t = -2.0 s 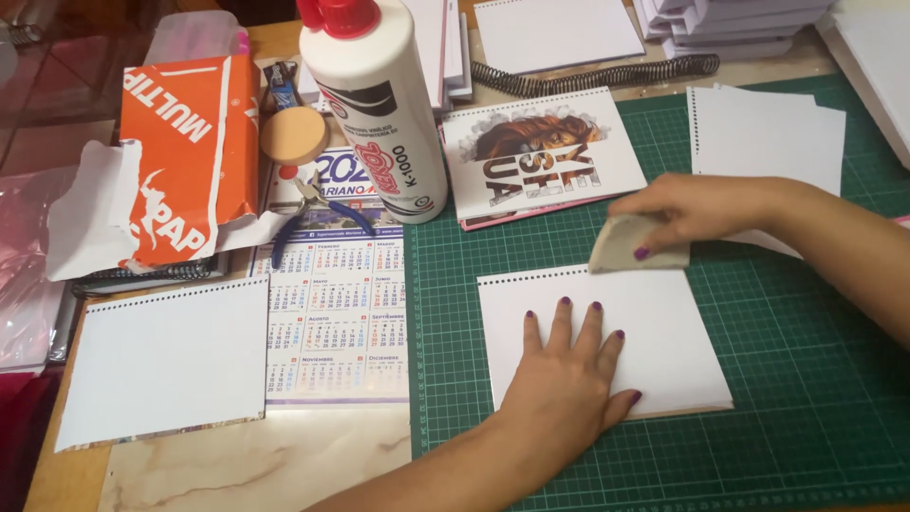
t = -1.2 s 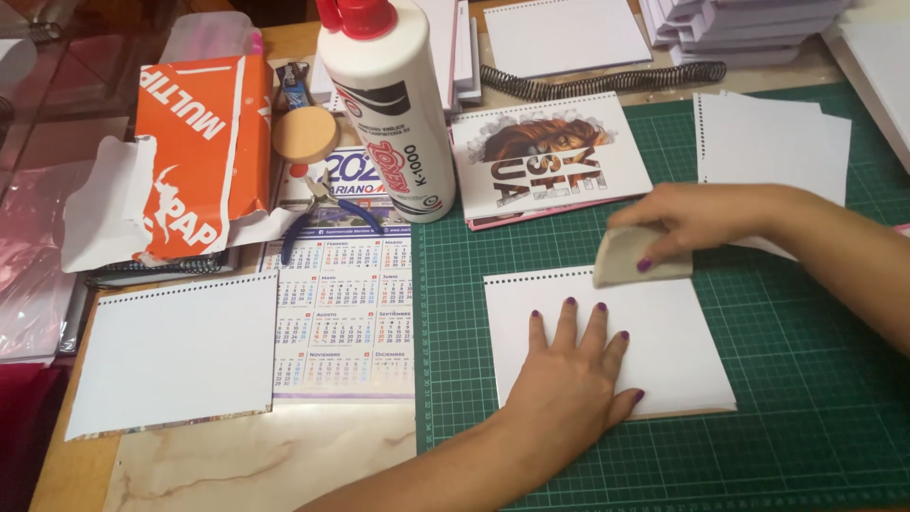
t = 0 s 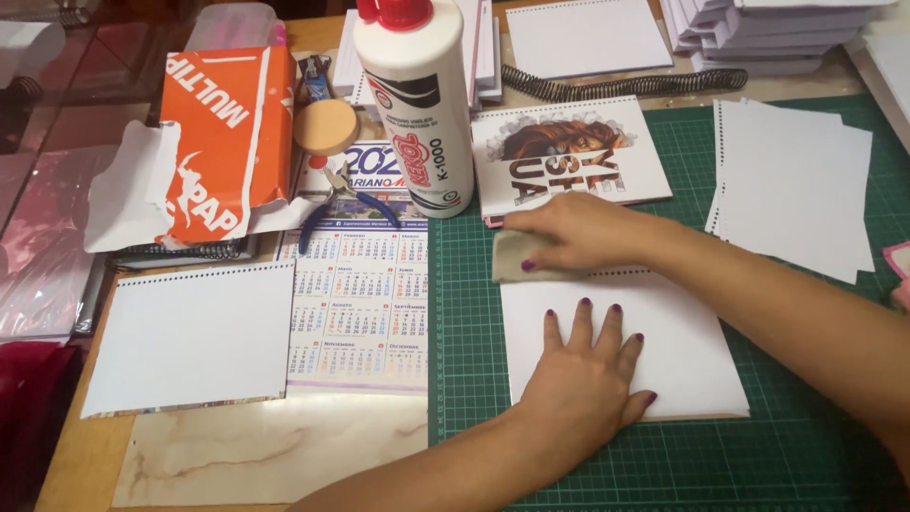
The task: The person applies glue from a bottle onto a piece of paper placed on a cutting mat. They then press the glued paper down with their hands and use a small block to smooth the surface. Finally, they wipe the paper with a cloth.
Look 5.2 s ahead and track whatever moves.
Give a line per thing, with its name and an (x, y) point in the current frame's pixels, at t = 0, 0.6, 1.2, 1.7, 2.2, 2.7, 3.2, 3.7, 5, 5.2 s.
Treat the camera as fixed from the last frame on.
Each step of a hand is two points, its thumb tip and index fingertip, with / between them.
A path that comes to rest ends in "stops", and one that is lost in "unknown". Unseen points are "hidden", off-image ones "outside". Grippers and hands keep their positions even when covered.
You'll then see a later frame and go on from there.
beige smoothing block: (537, 256) (646, 187) (641, 212) (581, 296) (560, 304) (566, 322) (548, 306) (538, 311) (540, 302) (534, 329)
left hand: (651, 398)/(636, 334) (652, 391)/(638, 332) (619, 359)/(634, 313) (543, 339)/(532, 272) (533, 347)/(517, 273) (530, 334)/(517, 272) (572, 265)/(604, 230) (572, 268)/(604, 241) (572, 267)/(602, 236) (573, 267)/(605, 234)
right hand: (528, 266)/(496, 232) (606, 163)/(596, 194) (645, 197)/(648, 181) (586, 308)/(573, 290) (556, 322)/(540, 301) (575, 331)/(547, 322) (553, 321)/(530, 301) (542, 321)/(526, 311) (551, 299)/(540, 301) (549, 323)/(537, 325)

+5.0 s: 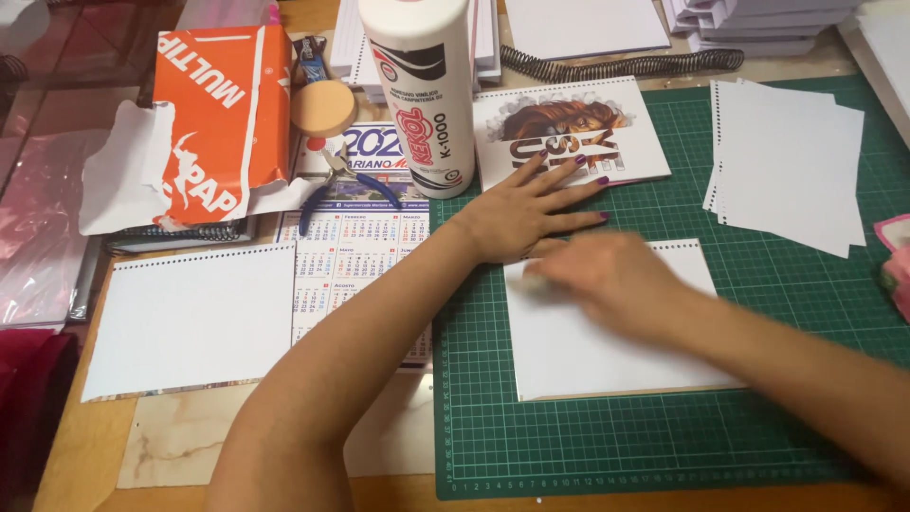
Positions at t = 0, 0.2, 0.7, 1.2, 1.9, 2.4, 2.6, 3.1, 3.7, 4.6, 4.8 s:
beige smoothing block: (540, 280) (534, 307) (562, 284) (597, 269) (607, 286) (624, 322) (635, 282) (661, 309) (655, 282) (678, 322) (671, 299)
left hand: (570, 248)/(600, 216) (571, 248)/(603, 214) (570, 250)/(602, 221) (573, 250)/(604, 226) (632, 246)/(674, 225) (639, 245)/(676, 215) (634, 247)/(675, 215) (638, 243)/(685, 206) (687, 241)/(730, 213) stops
right hand: (551, 277)/(540, 279) (549, 301)/(537, 304) (581, 286)/(569, 283) (611, 274)/(599, 264) (618, 304)/(591, 281) (646, 335)/(619, 312) (658, 293)/(625, 278) (703, 324)/(667, 297) (686, 296)/(660, 278) (706, 322)/(687, 320) (701, 301)/(679, 296)

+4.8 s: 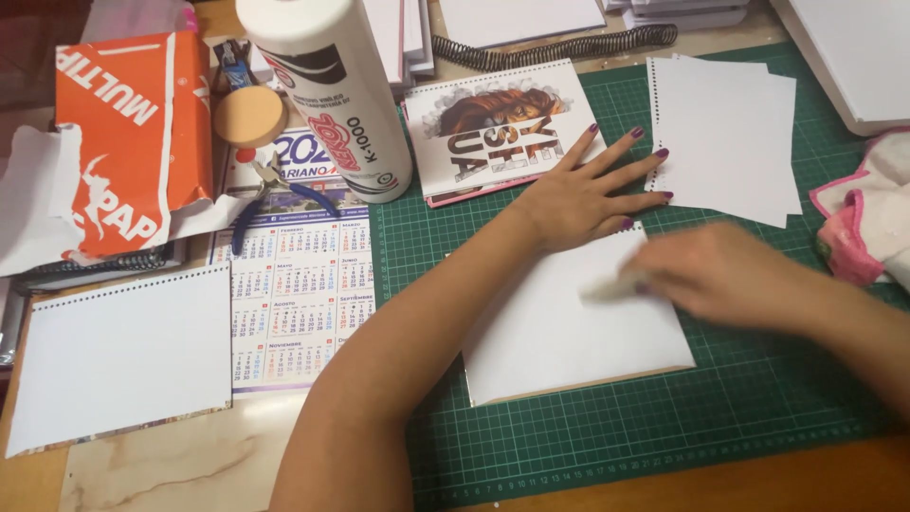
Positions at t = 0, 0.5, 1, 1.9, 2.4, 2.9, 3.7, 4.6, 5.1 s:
beige smoothing block: (614, 287) (635, 316) (647, 211) (613, 197) (554, 265) (552, 361) (649, 242) (665, 352) (586, 335)
left hand: (633, 223)/(668, 196) (635, 228)/(670, 195) (559, 206)/(548, 207) (516, 205)/(520, 215) (512, 316)/(532, 249) (513, 316)/(528, 255) (525, 306)/(534, 261) (571, 261)/(598, 240) (562, 259)/(588, 239)
right hand: (642, 287)/(622, 284) (656, 326)/(634, 314) (654, 200)/(616, 184) (614, 173)/(596, 171) (584, 276)/(547, 256) (549, 360)/(533, 369) (678, 249)/(641, 230) (685, 357)/(673, 354) (600, 341)/(585, 335)

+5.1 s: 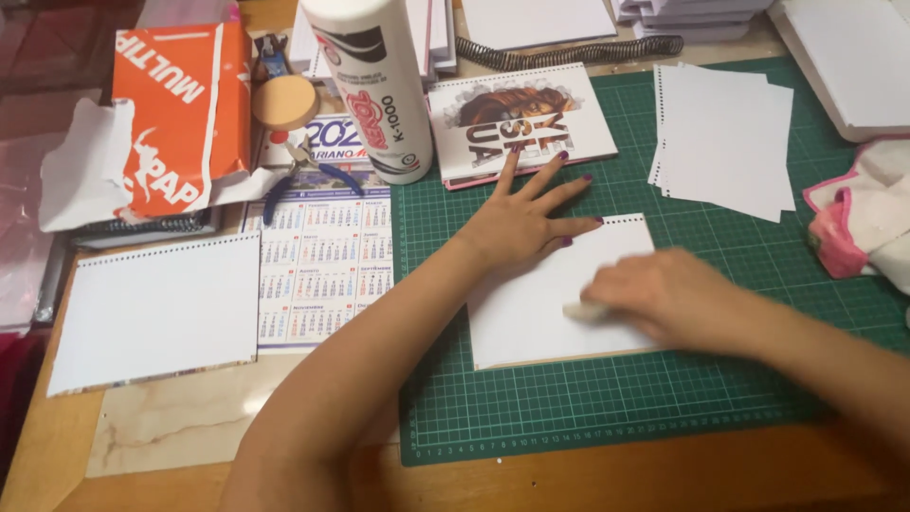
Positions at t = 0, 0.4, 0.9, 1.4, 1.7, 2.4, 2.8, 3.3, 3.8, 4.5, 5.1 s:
beige smoothing block: (589, 309) (587, 302) (588, 299) (623, 299) (673, 291) (722, 281) (707, 223) (669, 205) (592, 271) (557, 330) (504, 340)
left hand: (569, 241)/(594, 224) (569, 238)/(600, 220) (538, 316)/(548, 261) (535, 317)/(552, 261) (536, 320)/(551, 263) (548, 295)/(552, 263) (528, 222)/(539, 243) (532, 281)/(514, 339) (725, 399)/(692, 326) (741, 404)/(674, 313) (720, 387)/(650, 306)
right hand: (602, 314)/(588, 309) (596, 303)/(571, 306) (580, 338)/(568, 349) (620, 343)/(604, 349) (680, 313)/(655, 343) (740, 265)/(704, 268) (718, 203)/(686, 164) (659, 157)/(625, 161) (610, 255)/(591, 281) (543, 330)/(569, 324) (491, 341)/(515, 326)

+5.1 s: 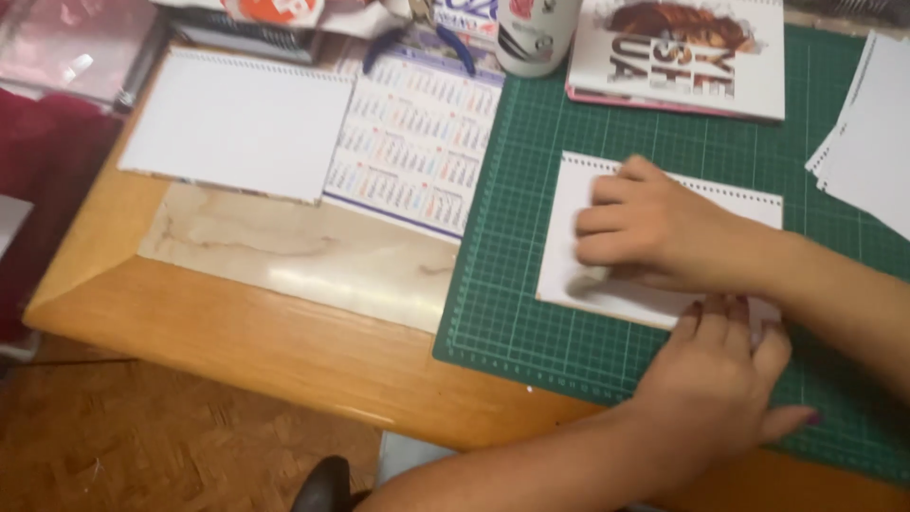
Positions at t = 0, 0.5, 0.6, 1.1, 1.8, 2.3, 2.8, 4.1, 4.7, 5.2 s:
beige smoothing block: (591, 276) (568, 272) (602, 257) (709, 241) (783, 115) (694, 240) (596, 217) (598, 240) (583, 235) (663, 222)
left hand: (814, 415)/(767, 302) (816, 422)/(782, 318) (815, 419)/(771, 312) (817, 428)/(761, 335) (819, 423)/(768, 328) (813, 428)/(764, 319) (809, 429)/(760, 302) (814, 439)/(767, 343) (816, 436)/(768, 320) (818, 436)/(763, 340)
right hand: (578, 272)/(609, 266) (557, 252)/(584, 261) (594, 277)/(611, 249) (735, 288)/(694, 259) (801, 103)/(762, 32) (704, 285)/(671, 263) (588, 255)/(570, 240) (595, 281)/(567, 274) (570, 269)/(553, 270) (662, 255)/(636, 238)

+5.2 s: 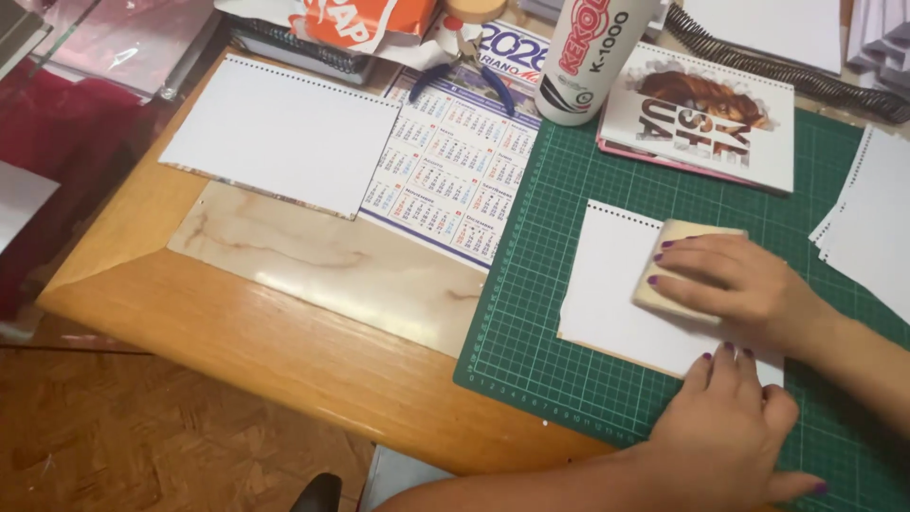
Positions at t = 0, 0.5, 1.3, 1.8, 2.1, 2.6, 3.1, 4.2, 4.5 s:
beige smoothing block: (685, 270) (624, 239) (693, 223) (621, 291) (600, 332) (621, 346) (732, 339) (754, 293) (765, 367)
left hand: (818, 488)/(765, 391) (819, 494)/(764, 393) (616, 343)/(640, 304) (604, 230)/(624, 194) (607, 228)/(622, 201) (590, 289)/(618, 239) (595, 297)/(619, 238) (703, 318)/(723, 253) (710, 319)/(733, 246)
right hand: (682, 301)/(659, 283) (615, 265)/(595, 259) (715, 226)/(688, 214) (640, 293)/(624, 291) (614, 331)/(607, 335) (621, 349)/(611, 348) (740, 369)/(715, 379) (771, 308)/(750, 273) (782, 377)/(774, 373)

